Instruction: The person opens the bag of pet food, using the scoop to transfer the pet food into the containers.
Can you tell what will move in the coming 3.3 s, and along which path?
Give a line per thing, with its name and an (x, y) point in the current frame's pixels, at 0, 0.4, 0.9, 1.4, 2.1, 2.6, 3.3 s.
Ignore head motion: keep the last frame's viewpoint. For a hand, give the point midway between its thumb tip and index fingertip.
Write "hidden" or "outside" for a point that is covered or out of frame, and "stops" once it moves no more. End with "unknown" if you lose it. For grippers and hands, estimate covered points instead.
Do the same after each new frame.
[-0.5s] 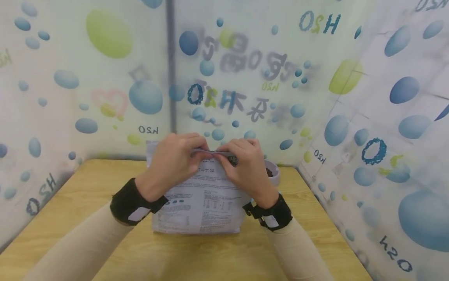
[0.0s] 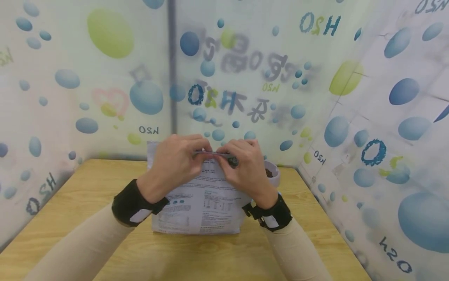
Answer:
left hand: (207, 155) (204, 156) (203, 155) (207, 156) (204, 155) (184, 152) (152, 150)
right hand: (211, 155) (213, 158) (217, 156) (217, 158) (232, 160) (240, 157) (249, 160)

